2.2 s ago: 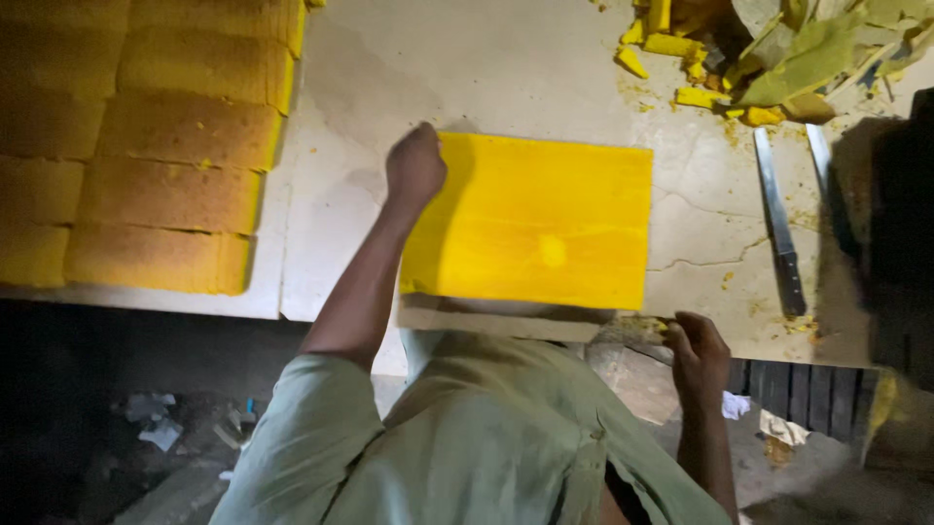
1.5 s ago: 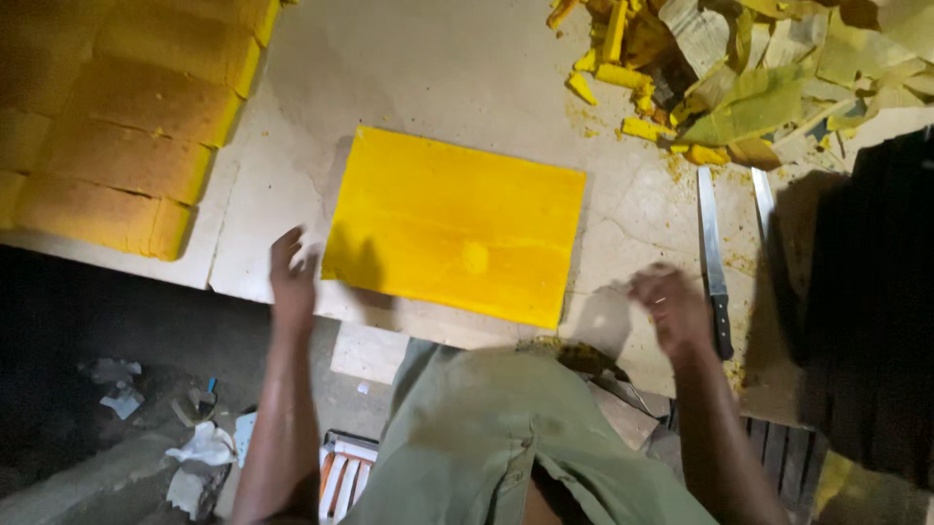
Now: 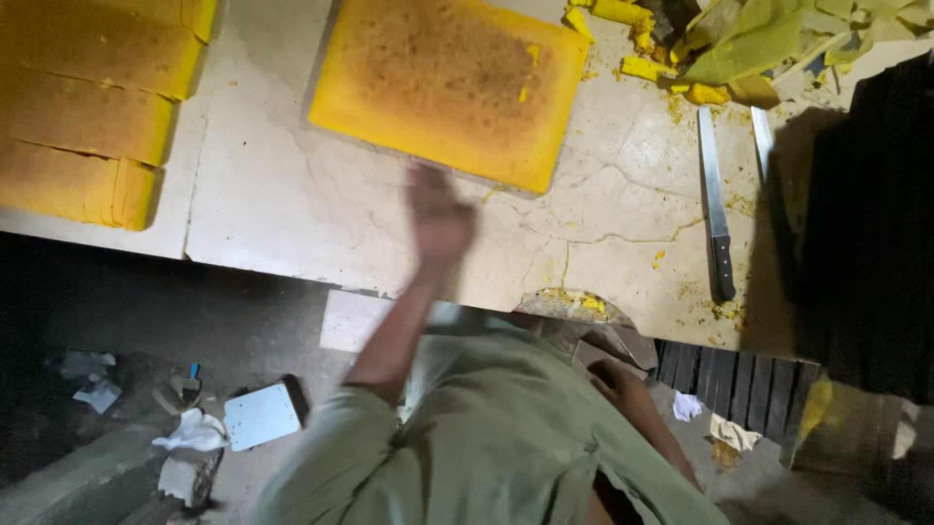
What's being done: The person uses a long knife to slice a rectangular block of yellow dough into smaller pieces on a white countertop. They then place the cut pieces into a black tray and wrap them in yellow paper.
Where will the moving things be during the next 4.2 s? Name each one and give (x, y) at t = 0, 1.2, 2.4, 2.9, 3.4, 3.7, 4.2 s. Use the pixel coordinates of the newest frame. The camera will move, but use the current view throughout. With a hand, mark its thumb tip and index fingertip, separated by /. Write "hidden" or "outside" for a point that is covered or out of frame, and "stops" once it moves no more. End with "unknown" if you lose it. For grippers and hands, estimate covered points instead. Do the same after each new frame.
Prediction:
large yellow cake slab: (450, 88) (458, 111) (449, 154) (473, 180) stops
long black-handled knife: (715, 204) hidden (696, 205) (535, 182) (475, 142) (474, 128) (479, 86)
left hand: (467, 207)/(435, 171) outside (409, 209)/(393, 164) (369, 263)/(365, 195) (366, 257)/(362, 187) (413, 263)/(420, 188) (435, 251)/(442, 179)
right hand: (588, 376)/(590, 368) (570, 10)/outside (686, 254)/(701, 237) (512, 248)/(524, 231) (464, 212)/(496, 181) (462, 203)/(483, 181) (458, 191)/(480, 173)

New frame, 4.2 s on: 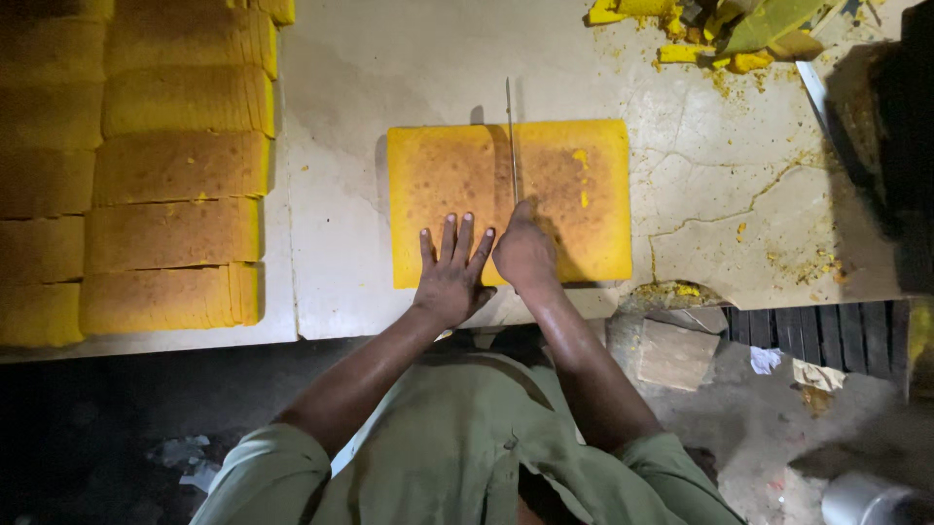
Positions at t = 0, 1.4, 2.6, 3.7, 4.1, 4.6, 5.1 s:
long black-handled knife: (514, 168) (510, 213) (459, 186) (584, 179) (580, 164) (563, 178) (565, 327)
left hand: (492, 298)/(488, 231) (459, 314)/(450, 253) (450, 304)/(427, 248) (449, 309)/(425, 249) (450, 312)/(426, 250) (540, 297)/(539, 238) (531, 290)/(530, 232)
right hand: (505, 237)/(524, 215) (504, 289)/(519, 266) (454, 233)/(471, 199) (578, 250)/(597, 221) (575, 236)/(590, 212) (557, 222)/(575, 190) (567, 358)/(571, 336)

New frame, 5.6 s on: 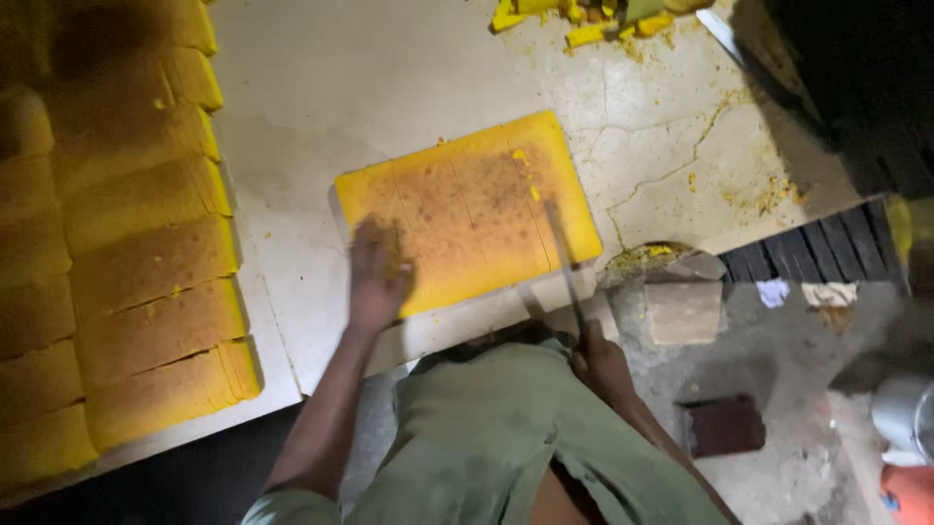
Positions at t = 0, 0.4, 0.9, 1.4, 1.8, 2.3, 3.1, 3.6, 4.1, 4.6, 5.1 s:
large yellow cake slab: (467, 214) (542, 179) (688, 103) stops
long black-handled knife: (569, 284) (681, 255) (612, 252) (387, 233) outside (696, 210) (568, 239) (550, 248) (561, 283) (579, 233) (585, 248)
narrow yellow cake block: hidden hidden hidden hidden hidden hidden (464, 276) (465, 256) (463, 258) (454, 268) (430, 290)
left hand: (412, 268)/(392, 227) (489, 222)/(453, 184) (576, 193)/(560, 146) (338, 297)/(311, 283) (362, 209)/(341, 178) (596, 150)/(593, 109) (507, 305)/(476, 253) (533, 256)/(514, 204) (533, 234)/(512, 197) (530, 272)/(524, 254) (504, 286)/(505, 257)
right hand: (573, 345)/(583, 324) (656, 308)/(670, 305) (638, 270)/(631, 247) (435, 212)/(417, 208) (597, 50)/(608, 51) (658, 273)/(662, 262) (583, 291)/(581, 270) (570, 302)/(574, 279) (573, 340)/(583, 308) (577, 301)/(587, 288) (592, 310)/(605, 299)

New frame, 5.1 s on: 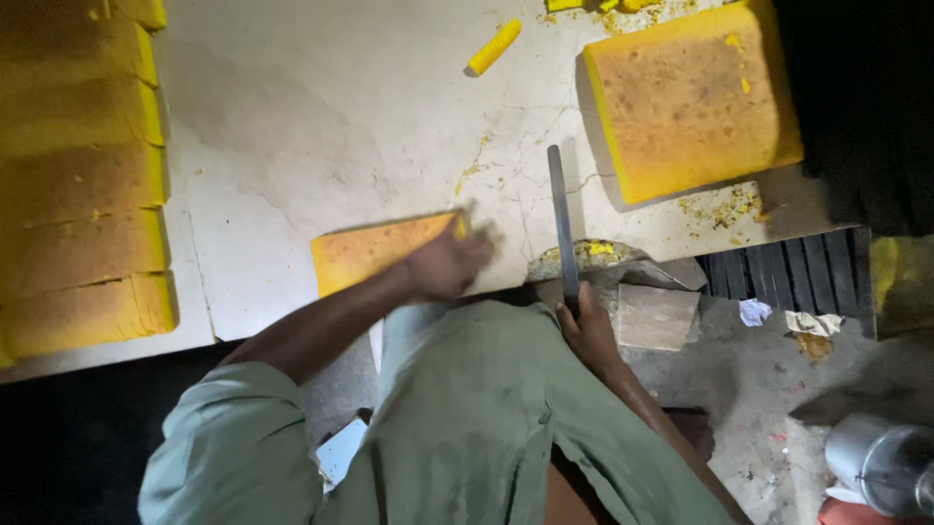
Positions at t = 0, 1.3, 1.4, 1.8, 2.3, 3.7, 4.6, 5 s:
long black-handled knife: (565, 238) (453, 181) (450, 155) (458, 183) (466, 271) (573, 149) (535, 265) (543, 239)
narrow yellow cake block: (390, 254) (415, 186) (411, 182) (419, 175) (405, 154) (349, 128) (451, 273) (462, 267)
left hand: (470, 264)/(477, 232) (432, 137)/(416, 96) (431, 136)/(415, 94) (444, 180)/(430, 137) (438, 194)/(425, 152) (401, 151)/(371, 73) (515, 268)/(503, 225) (534, 256)/(519, 214)
right hand: (558, 304)/(573, 295) (466, 232)/(471, 211) (465, 226)/(469, 208) (471, 246)/(478, 220) (479, 329)/(484, 303) (582, 212)/(588, 215) (543, 334)/(550, 308) (541, 322)/(556, 284)

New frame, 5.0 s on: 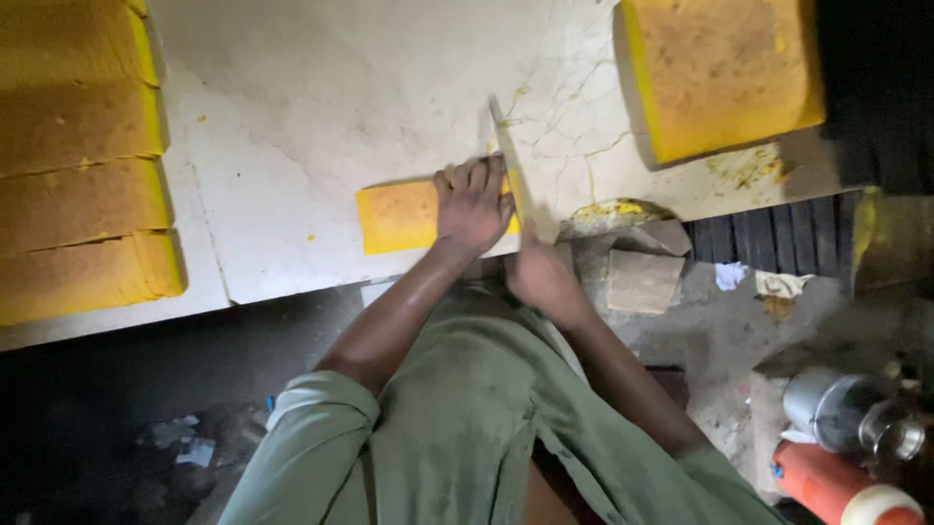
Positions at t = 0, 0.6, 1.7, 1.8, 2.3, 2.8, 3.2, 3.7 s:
long black-handled knife: (517, 187) (503, 167) (509, 168) (500, 160) (511, 175) (513, 206) (524, 241) (512, 190)
narrow yellow cake block: (435, 214) (439, 216) (452, 207) (451, 211) (462, 207) (465, 204) (469, 202) (478, 201)
right hand: (515, 271)/(529, 233) (512, 259)/(527, 226) (510, 257)/(524, 219) (507, 259)/(525, 219) (513, 265)/(528, 223) (521, 289)/(529, 249) (525, 319)/(534, 263) (507, 281)/(529, 233)

